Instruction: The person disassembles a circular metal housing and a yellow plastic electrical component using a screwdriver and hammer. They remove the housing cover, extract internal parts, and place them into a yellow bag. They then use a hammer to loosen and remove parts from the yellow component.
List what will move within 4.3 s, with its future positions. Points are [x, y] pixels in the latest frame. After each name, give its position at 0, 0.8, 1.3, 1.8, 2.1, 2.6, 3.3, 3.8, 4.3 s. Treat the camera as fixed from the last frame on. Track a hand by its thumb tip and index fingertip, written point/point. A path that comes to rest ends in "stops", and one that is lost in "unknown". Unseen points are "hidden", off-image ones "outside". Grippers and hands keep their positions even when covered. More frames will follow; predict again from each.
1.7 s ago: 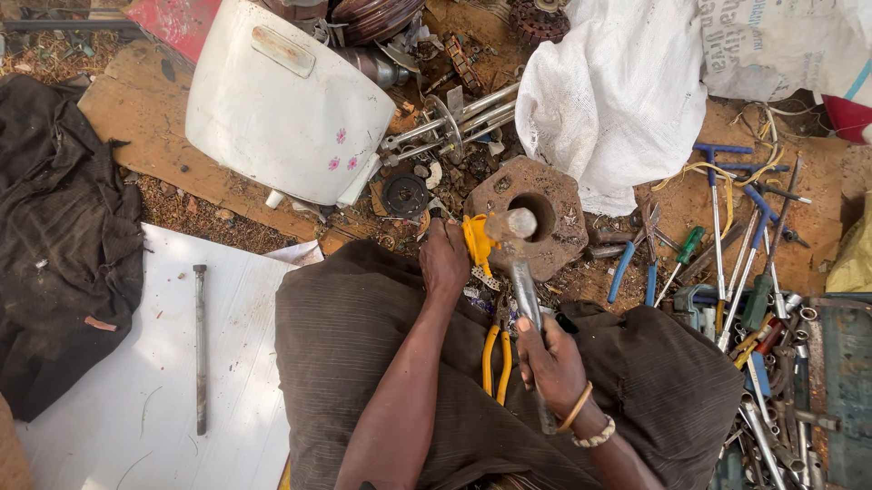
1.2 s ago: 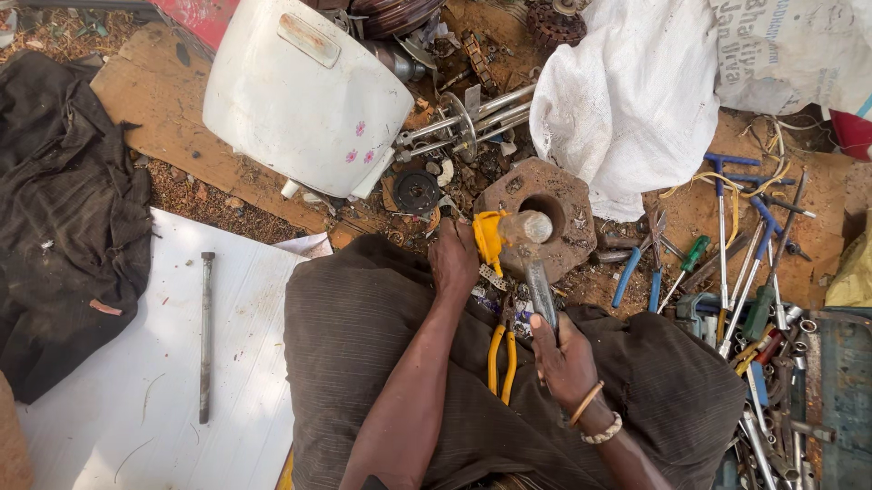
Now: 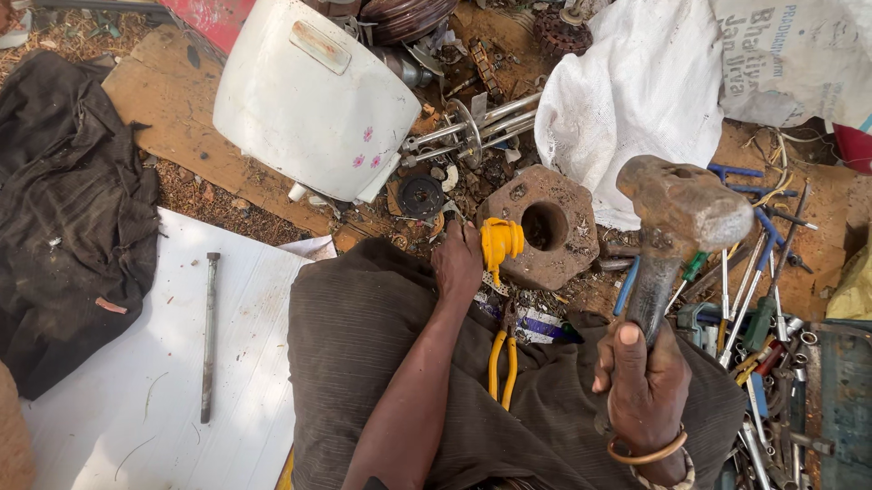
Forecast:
steel-handled hammer: [658, 269] [566, 272] [579, 281] [564, 286] [562, 290] [544, 292] [639, 285] [631, 284] [625, 263]
right hand: [629, 334]/[611, 340] [561, 318]/[563, 341] [569, 329]/[564, 340] [562, 335]/[559, 351] [547, 321]/[550, 343] [552, 323]/[550, 340] [628, 343]/[610, 349] [618, 347]/[601, 350] [618, 329]/[604, 339]

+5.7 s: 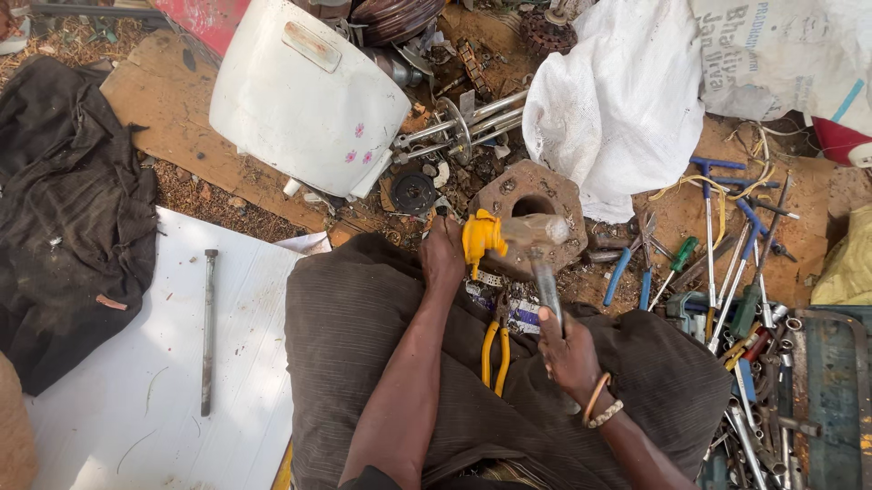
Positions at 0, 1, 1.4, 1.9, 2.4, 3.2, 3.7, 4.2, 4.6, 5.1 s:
steel-handled hammer: [545, 280] [564, 311] [704, 279] [734, 275] [680, 263] [557, 280] [559, 272] [567, 285] [618, 280] [639, 286]
left hand: [454, 216]/[453, 228] [493, 270]/[466, 216] [489, 265]/[461, 239] [490, 266]/[462, 245] [487, 267]/[460, 243] [484, 266]/[460, 246] [479, 264]/[467, 239] [480, 270]/[462, 244] stops
right hand: [552, 304]/[550, 328] [562, 322]/[543, 334] [641, 321]/[632, 321] [655, 306]/[649, 306] [629, 316]/[619, 320] [545, 313]/[551, 326] [544, 310]/[546, 314] [556, 315]/[553, 320] [591, 325]/[593, 325] [609, 330]/[604, 331]

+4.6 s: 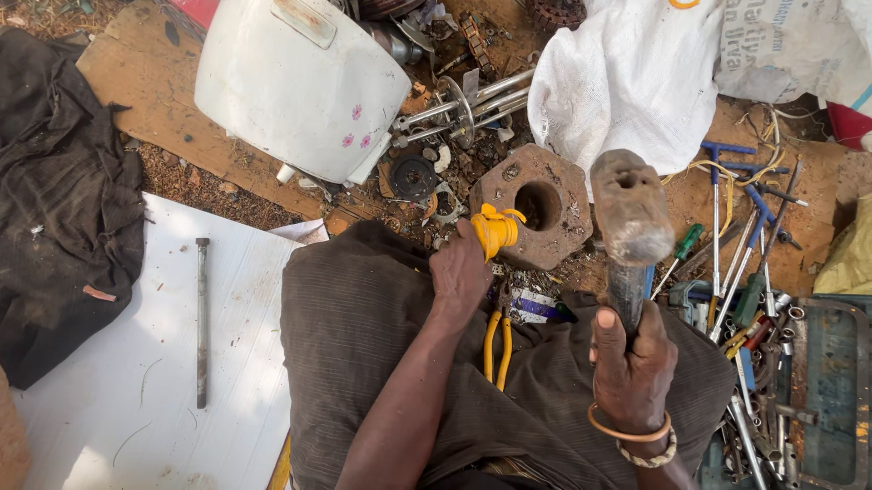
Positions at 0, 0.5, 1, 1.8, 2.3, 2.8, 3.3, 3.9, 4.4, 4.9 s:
steel-handled hammer: [628, 272] [651, 278] [715, 278] [558, 272] [561, 279] [563, 272] [565, 275] [566, 297] stops
yellow plastic component: [495, 230] [493, 231] [491, 231] [491, 230] [488, 230] [487, 230] [484, 230] [479, 220] [511, 257] [507, 266]
left hand: [483, 261]/[468, 236] [480, 263]/[466, 237] [483, 262]/[462, 237] [485, 259]/[463, 231] [482, 263]/[459, 232] [481, 261]/[456, 234] [479, 259]/[456, 233] [489, 244]/[453, 206] [509, 272]/[505, 244] [506, 268]/[496, 247]
right hand: [599, 318]/[600, 317] [618, 324]/[612, 324] [656, 331]/[638, 327] [551, 308]/[549, 327] [550, 310]/[548, 323] [555, 298]/[553, 321] [553, 304]/[545, 317] [567, 306]/[540, 329] [524, 261]/[537, 233] [537, 266]/[540, 223]

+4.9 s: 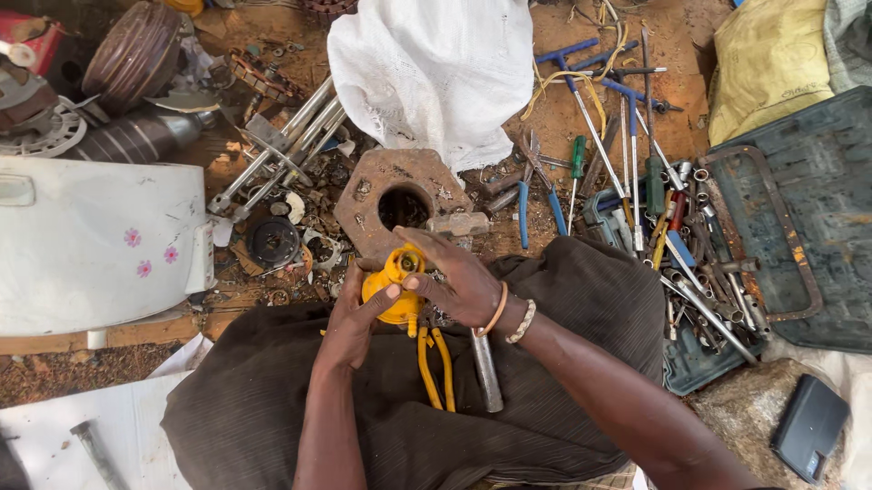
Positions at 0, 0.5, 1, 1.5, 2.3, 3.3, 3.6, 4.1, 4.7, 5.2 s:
yellow plastic component: [395, 286] [408, 279] [381, 255] [346, 262] [321, 264] [318, 256] [318, 252] [320, 253] [320, 241] [310, 245]
green-handled screwdriver: [575, 178] [578, 176] [628, 151] [477, 253] [456, 278] [430, 286] [406, 300] [423, 283] [380, 314] [405, 294]
left hand: [395, 287]/[386, 264] [396, 271]/[408, 248] [346, 242]/[375, 228] [304, 251]/[337, 230] [277, 249]/[310, 227] [281, 241]/[309, 222] [283, 239]/[305, 223] [272, 240]/[311, 226] [267, 237]/[303, 223] [294, 247]/[305, 213]
right hand: [411, 281]/[403, 229] [568, 172]/[588, 149] [635, 160]/[644, 152] [497, 261]/[521, 240] [469, 300]/[463, 271] [436, 308]/[421, 276] [413, 317]/[403, 289] [428, 304]/[416, 273] [389, 320]/[379, 294] [416, 301]/[396, 278]

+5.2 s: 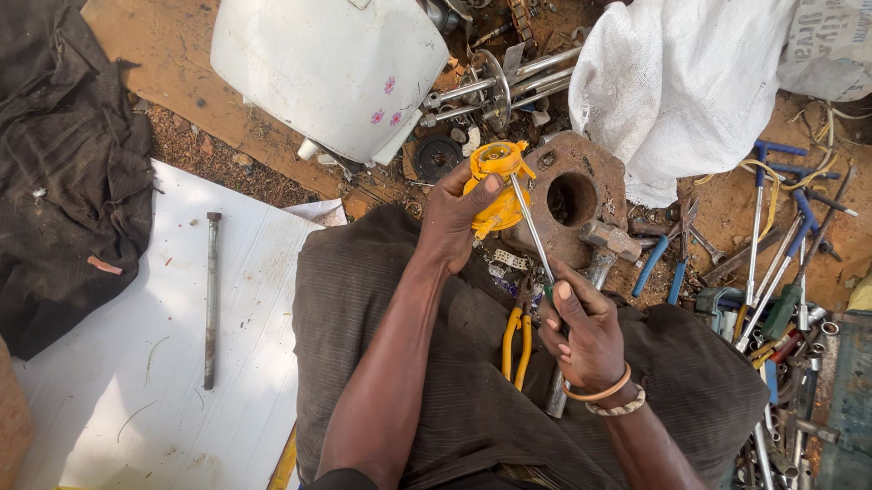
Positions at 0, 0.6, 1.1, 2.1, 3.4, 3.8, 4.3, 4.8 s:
yellow plastic component: [499, 186] [498, 191] [500, 194] [503, 203] [505, 200] [516, 199] [522, 202] [534, 224]
green-handled screwdriver: [548, 276] [614, 218] [562, 260] [623, 250] [580, 287] [598, 276] [589, 269] [576, 275]
left hand: [496, 180]/[504, 157] [514, 195]/[505, 161] [504, 187]/[511, 170] [522, 215]/[513, 173] [528, 210]/[504, 166] [535, 227]/[514, 167] [540, 228]/[516, 177] [544, 251]/[526, 206]
right hand: [564, 288]/[547, 258] [634, 253]/[629, 224] [564, 288]/[576, 258] [634, 274]/[628, 246] [589, 311]/[587, 282] [612, 296]/[605, 270] [600, 279]/[590, 256] [580, 289]/[580, 261]

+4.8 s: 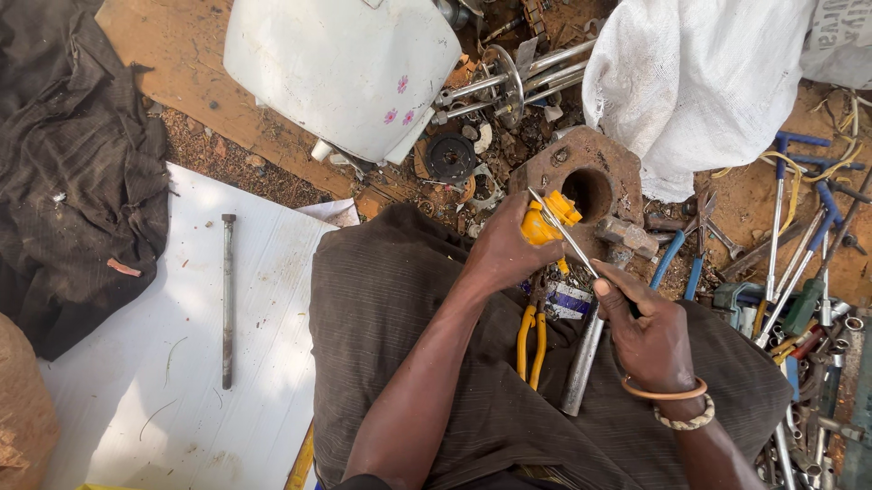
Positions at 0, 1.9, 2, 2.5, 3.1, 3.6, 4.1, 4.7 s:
yellow plastic component: [549, 222] [548, 307] [548, 313] [574, 337] [611, 343] [602, 318] [579, 306] [572, 311]
green-handled screwdriver: [594, 274] [563, 311] [564, 315] [615, 320] [631, 318] [626, 309] [619, 308] [601, 308]
right hand: [598, 287]/[598, 259] [586, 312]/[557, 287] [587, 317]/[556, 290] [568, 368]/[590, 303] [654, 367]/[600, 290] [602, 332]/[599, 282] [570, 325]/[595, 277] [565, 332]/[566, 281]

